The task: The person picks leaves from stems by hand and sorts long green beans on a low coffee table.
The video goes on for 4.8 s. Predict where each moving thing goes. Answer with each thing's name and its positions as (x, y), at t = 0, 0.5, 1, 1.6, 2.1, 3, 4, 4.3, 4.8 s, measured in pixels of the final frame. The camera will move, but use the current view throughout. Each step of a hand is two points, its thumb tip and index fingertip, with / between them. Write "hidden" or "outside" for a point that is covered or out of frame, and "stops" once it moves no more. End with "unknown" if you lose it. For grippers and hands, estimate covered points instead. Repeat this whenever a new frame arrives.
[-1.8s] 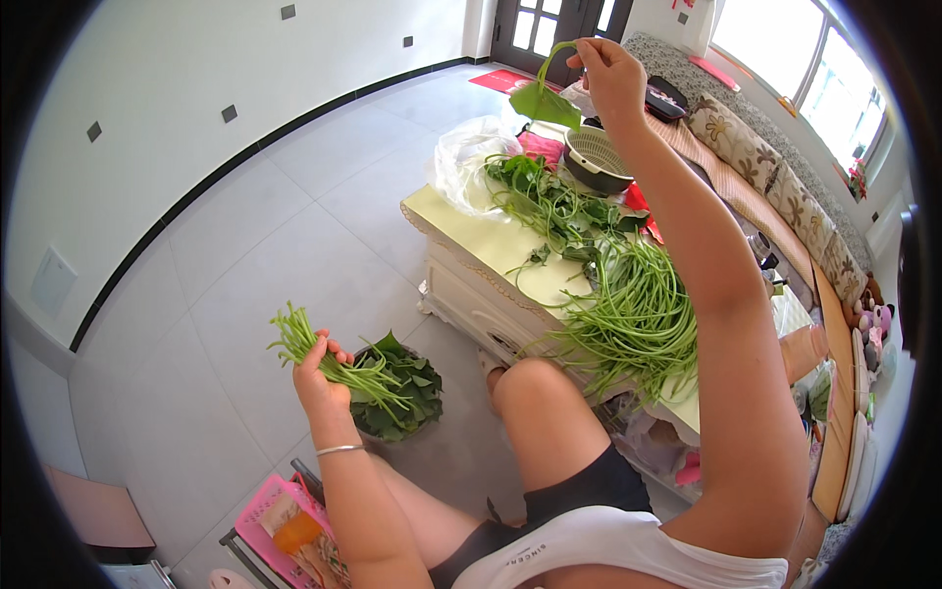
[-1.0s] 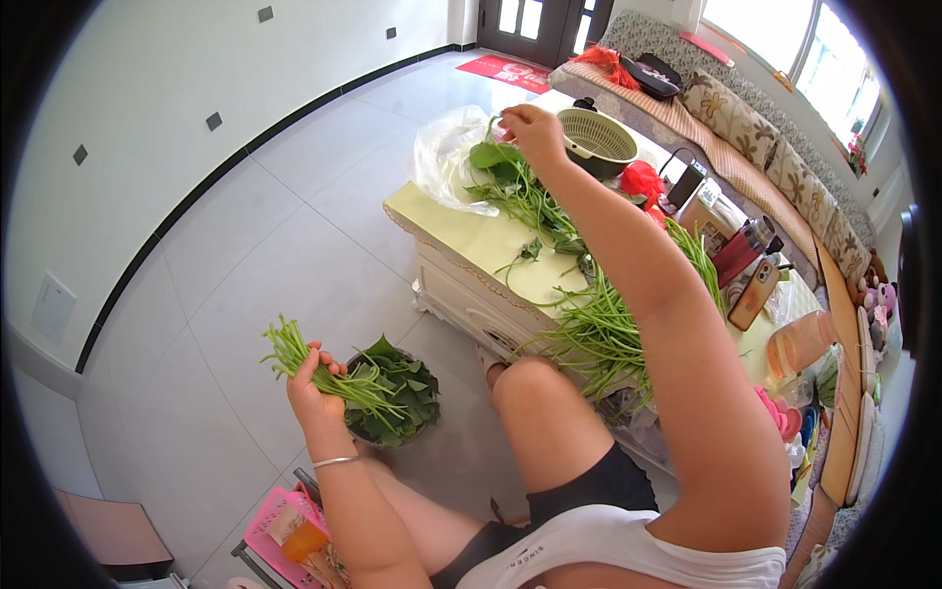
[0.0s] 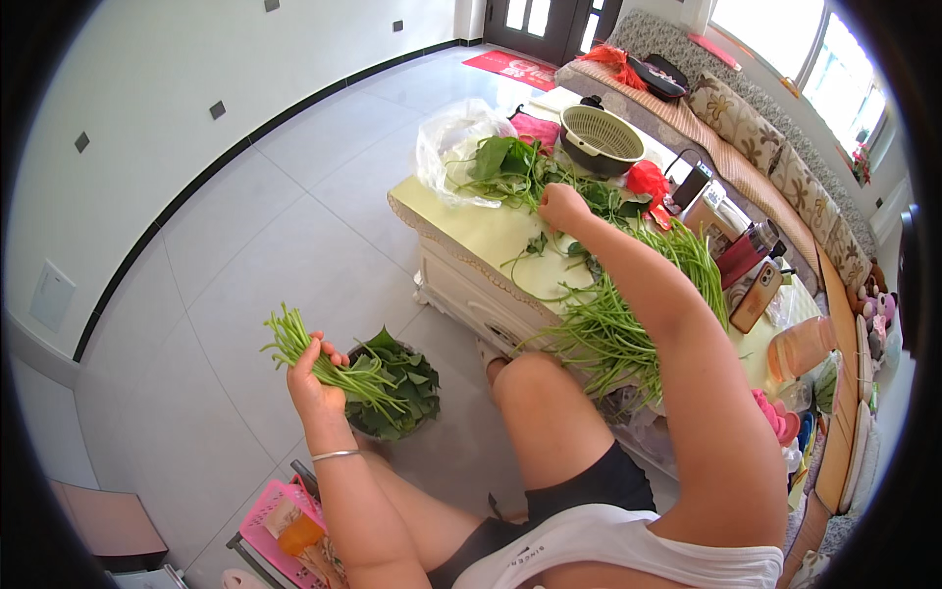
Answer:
bunch of green stems: (325, 368) (322, 370) (325, 367) (323, 368) (327, 366) (332, 357) (327, 360) (296, 379) (341, 372)
long leafy green stem: hidden (554, 182) (566, 98) (534, 95) (472, 107) (358, 342) (364, 336) (388, 319) (367, 326)
left hand: (313, 340)/(316, 335) (310, 341)/(314, 335) (316, 340)/(319, 331) (312, 341)/(316, 332) (316, 338)/(318, 333) (344, 340)/(339, 335) (338, 343)/(333, 339) (305, 363)/(301, 357) (350, 362)/(348, 352)
right hand: (541, 212)/(544, 210) (548, 175)/(548, 177) (577, 89)/(567, 81) (563, 90)/(555, 82) (505, 112)/(481, 101) (369, 345)/(357, 335) (378, 325)/(375, 325) (403, 299)/(398, 305) (376, 317)/(372, 320)

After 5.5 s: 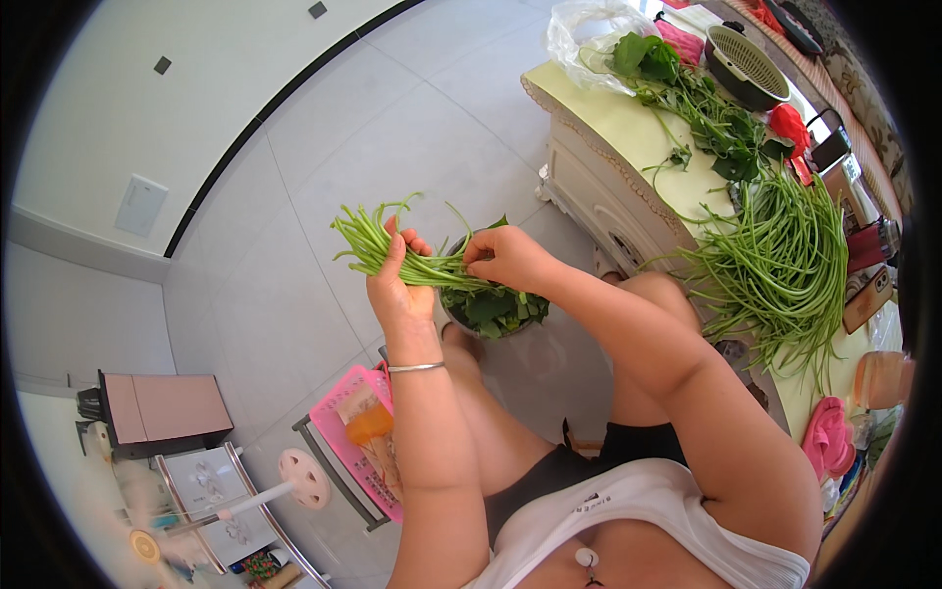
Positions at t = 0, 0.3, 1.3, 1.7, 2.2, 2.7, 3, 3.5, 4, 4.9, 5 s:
bunch of green stems: (408, 264) (411, 263) (417, 259) (423, 255) (441, 249) (447, 238) (438, 234) (453, 241) (452, 245) (347, 283) (343, 289)
curved green stem with leaf: hidden hidden hidden (720, 119) (787, 58) (524, 162) (467, 215) (486, 206) (486, 212) hidden hidden
left hand: (396, 235)/(392, 221) (410, 237)/(406, 223) (371, 235)/(377, 223) (391, 227)/(390, 220) (418, 216)/(421, 205) (452, 223)/(452, 212) (459, 231)/(457, 216) (474, 239)/(474, 229) (468, 237)/(466, 228) (329, 267)/(332, 264) (322, 274)/(323, 271)
right hand: (474, 271)/(471, 265) (479, 239)/(481, 233) (536, 141)/(531, 135) (719, 109)/(720, 109) (786, 42)/(779, 38) (544, 181)/(541, 175) (488, 250)/(490, 244) (535, 191)/(524, 169) (545, 187)/(534, 187) (536, 186)/(527, 191) (524, 194)/(516, 198)

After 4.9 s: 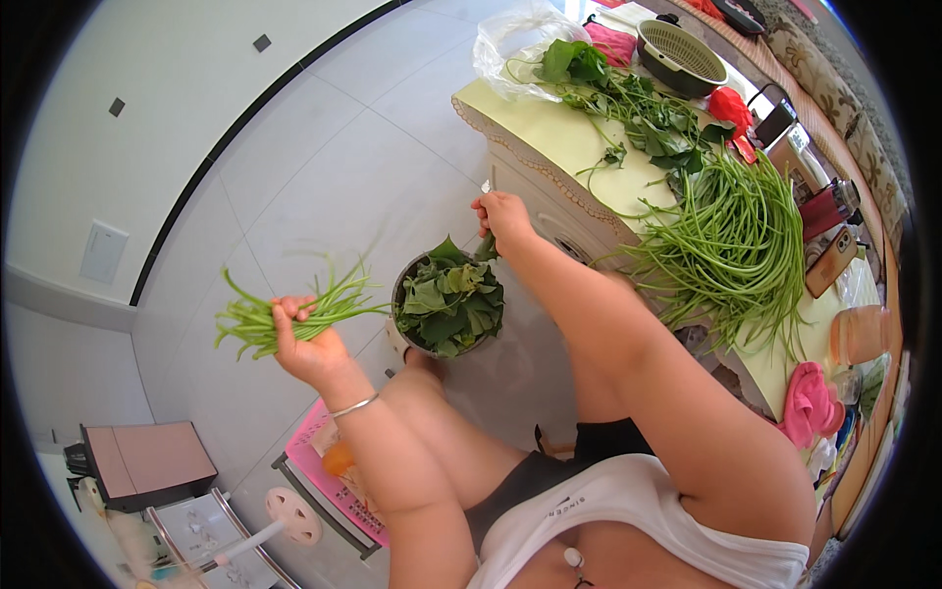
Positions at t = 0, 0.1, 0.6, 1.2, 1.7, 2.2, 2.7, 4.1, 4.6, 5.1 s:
bunch of green stems: (299, 321) (296, 327) (327, 293) (362, 282) (373, 274) (369, 274) (382, 271) (389, 273) (389, 250) (379, 271)
thin green stem: hidden hidden hidden hidden hidden hidden (583, 68) (463, 84) (396, 229) hidden
left hand: (280, 307)/(283, 304) (274, 314)/(276, 311) (310, 276)/(313, 268) (341, 254)/(343, 253) (355, 249)/(355, 246) (354, 251)/(355, 247) (367, 247)/(369, 241) (381, 249)/(377, 241) (392, 240)/(388, 229) (356, 249)/(355, 246)
right hand: (473, 204)/(465, 211) (462, 213)/(455, 219) (436, 227)/(430, 222) (621, 128)/(627, 105) (597, 94)/(609, 75) (565, 86)/(567, 84) (597, 70)/(594, 65) (493, 97)/(489, 95) (422, 247)/(415, 238) (565, 125)/(567, 130)

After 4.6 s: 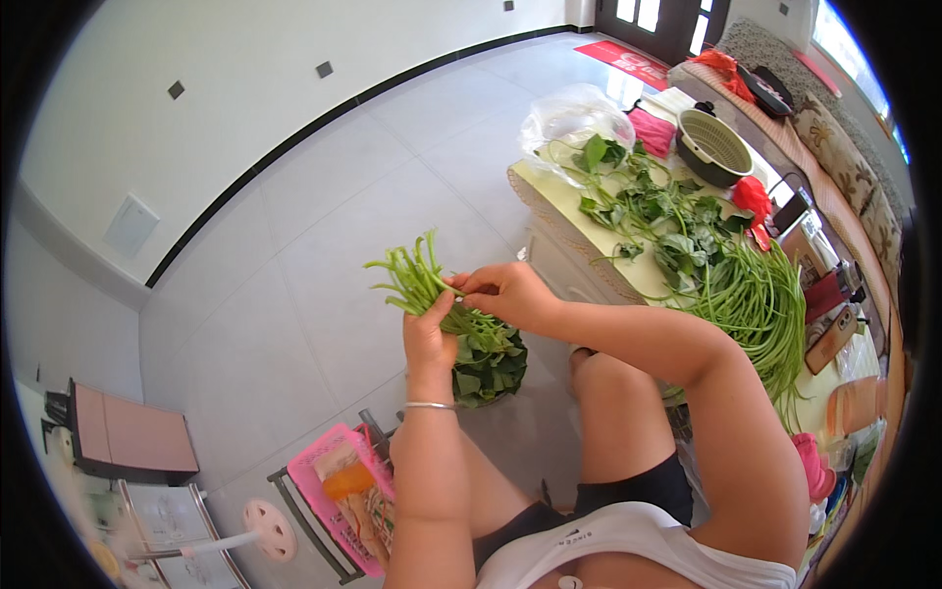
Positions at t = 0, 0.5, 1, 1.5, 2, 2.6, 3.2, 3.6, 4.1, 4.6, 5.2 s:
bunch of green stems: (437, 302) (422, 319) (421, 320) (422, 321) (417, 324) (418, 322) (428, 323) (447, 314) (413, 323) (400, 331) (388, 324)
arched green stem with leaf: hidden hidden hidden hidden (697, 207) (709, 181) (654, 112) (488, 322) (449, 331) (460, 315) (452, 311)
left hand: (442, 294)/(438, 283) (404, 296)/(404, 293) (410, 296)/(410, 292) (415, 295)/(414, 291) (411, 297)/(411, 293) (411, 298)/(410, 294) (423, 296)/(422, 292) (458, 307)/(459, 296) (411, 300)/(413, 294) (376, 309)/(381, 299) (394, 309)/(392, 303)
right hand: (466, 304)/(461, 295) (602, 210)/(603, 214) (677, 202)/(677, 206) (673, 185)/(672, 185) (705, 200)/(704, 196) (720, 178)/(720, 184) (717, 124)/(707, 120) (502, 266)/(505, 270) (477, 323)/(466, 323) (495, 306)/(477, 305) (479, 298)/(479, 300)

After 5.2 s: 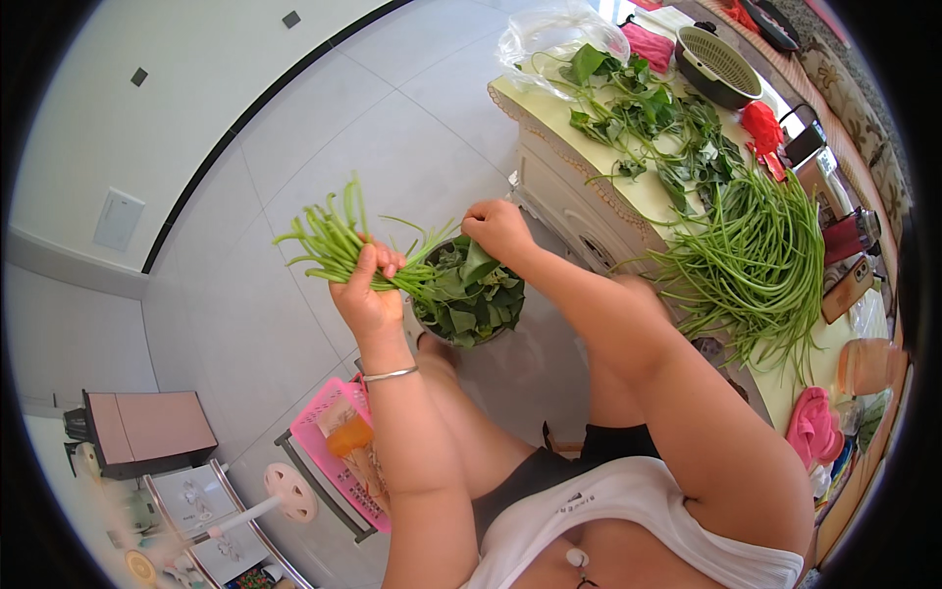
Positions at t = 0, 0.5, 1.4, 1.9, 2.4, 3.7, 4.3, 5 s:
bunch of green stems: (362, 265) (349, 279) (397, 257) (404, 254) (407, 255) (404, 257) stops
leafy vine sprig: hidden hidden (646, 125) (697, 61) (592, 70) (579, 75) (579, 75) hidden
long leafy green stem: hidden hidden hidden hidden hidden (700, 68) (682, 99) outside
left hand: (366, 247)/(364, 240) (324, 262)/(330, 255) (380, 230)/(384, 227) (389, 229)/(393, 224) (391, 229)/(395, 224) stops
right hand: (468, 226)/(469, 228) (476, 299)/(458, 282) (653, 147)/(650, 118) (708, 63)/(701, 54) (622, 90)/(616, 65) (702, 73)/(704, 75) (677, 89)/(674, 87) outside

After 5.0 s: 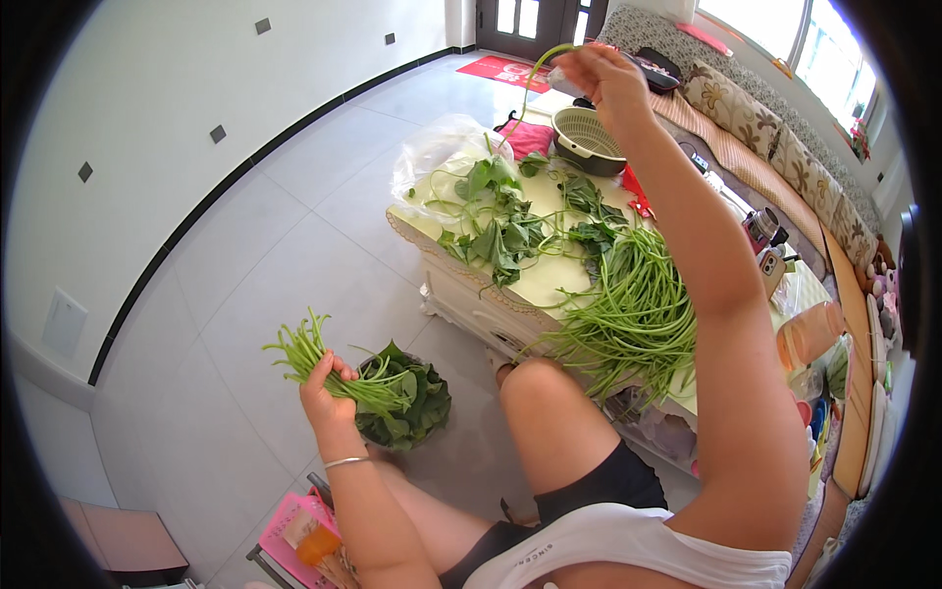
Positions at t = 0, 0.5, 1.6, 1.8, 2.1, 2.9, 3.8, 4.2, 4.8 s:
bunch of green stems: (336, 380) (327, 379) (341, 365) (329, 370) (288, 397) (285, 402) (289, 394) (297, 389) (312, 388)
long leafy green stem: (528, 84) (456, 89) (377, 371) (366, 379) (369, 377) hidden hidden hidden hidden
left hand: (327, 355)/(327, 352) (322, 356)/(323, 354) (351, 358)/(343, 338) (326, 356)/(318, 345) (264, 383)/(260, 378) (261, 390)/(257, 376) (266, 390)/(261, 375) (277, 377)/(276, 365) (291, 372)/(291, 361)
right hand: (597, 49)/(587, 46) (521, 43)/(500, 46) (389, 352)/(383, 357) (378, 379)/(370, 383) (394, 375)/(389, 383) (381, 379)/(372, 380) (397, 335)/(400, 337) (384, 340)/(383, 328) (475, 258)/(479, 244)

